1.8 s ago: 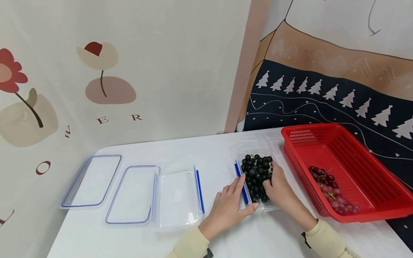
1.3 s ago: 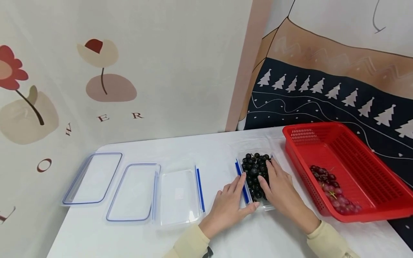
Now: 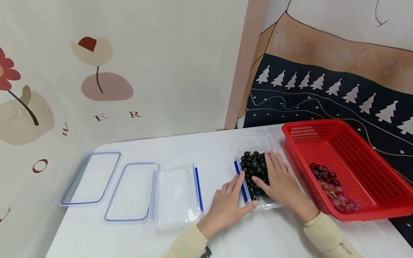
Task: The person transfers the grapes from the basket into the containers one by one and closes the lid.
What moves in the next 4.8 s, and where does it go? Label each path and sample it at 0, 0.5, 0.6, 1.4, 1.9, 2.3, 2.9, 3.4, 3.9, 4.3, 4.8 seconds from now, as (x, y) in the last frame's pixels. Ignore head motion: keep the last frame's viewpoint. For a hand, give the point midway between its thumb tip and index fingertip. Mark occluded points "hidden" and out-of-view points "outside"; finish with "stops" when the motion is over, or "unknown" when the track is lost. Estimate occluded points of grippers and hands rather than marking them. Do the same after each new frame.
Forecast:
right hand: (255, 166) (246, 174) (246, 176) (247, 171) (248, 166) (248, 167) (252, 168) (258, 169) (269, 169) (285, 166) (301, 161)

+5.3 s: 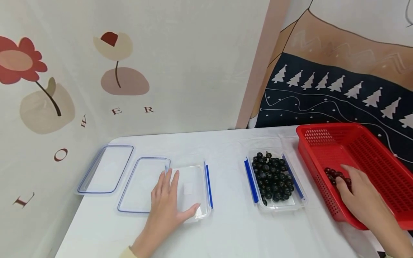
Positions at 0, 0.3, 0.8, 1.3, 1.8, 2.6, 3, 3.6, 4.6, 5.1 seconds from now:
light red grape bunch with green stem: hidden hidden hidden (354, 190) (365, 179) (321, 172) (281, 172) (232, 177) (189, 191) (185, 202)
left hand: (182, 188) (178, 194) (174, 195) (171, 196) stops
right hand: (336, 170) (343, 182) unknown

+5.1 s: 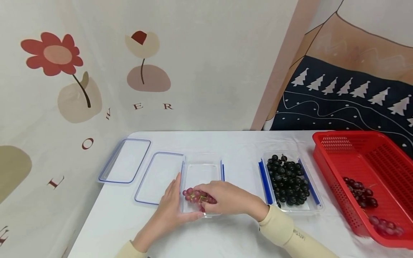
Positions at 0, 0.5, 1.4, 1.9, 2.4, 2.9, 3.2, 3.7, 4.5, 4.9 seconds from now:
light red grape bunch with green stem: (199, 197) (195, 203) (203, 190) (198, 189) (194, 203) (193, 203) (198, 203) (201, 202) stops
right hand: (192, 200) (189, 203) (196, 192) (194, 196) (190, 204) (188, 201) (190, 194) (212, 176) (264, 158) (295, 159)

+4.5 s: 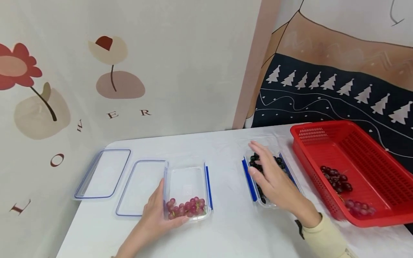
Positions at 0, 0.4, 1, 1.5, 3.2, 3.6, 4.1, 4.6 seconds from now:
dark red grape bunch: (336, 180) (336, 180) (336, 180) (336, 180) (331, 175) (332, 167) (337, 161) (320, 151)
right hand: (244, 156) (273, 154) (317, 153) (325, 158) (330, 178) (337, 170) (345, 163) (328, 153)

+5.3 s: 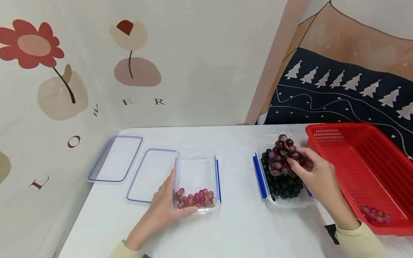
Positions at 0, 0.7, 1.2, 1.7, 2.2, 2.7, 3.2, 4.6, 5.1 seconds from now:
dark red grape bunch: (285, 156) (249, 161) (222, 168) (204, 169) (191, 181) (190, 181) (191, 182) (192, 185) (196, 182)
right hand: (287, 157) (247, 162) (220, 165) (202, 167) (187, 177) (185, 180) (186, 185) (191, 186) (207, 178)

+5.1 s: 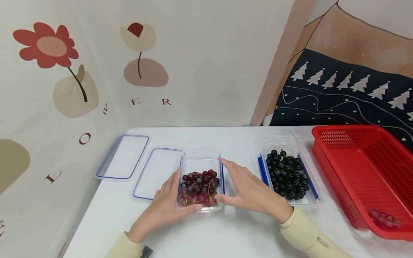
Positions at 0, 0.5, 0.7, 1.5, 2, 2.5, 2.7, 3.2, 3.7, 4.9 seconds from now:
right hand: (211, 177) (221, 174) (225, 171) (255, 163) (282, 167) (305, 170) (317, 168) (343, 168) (346, 171) unknown

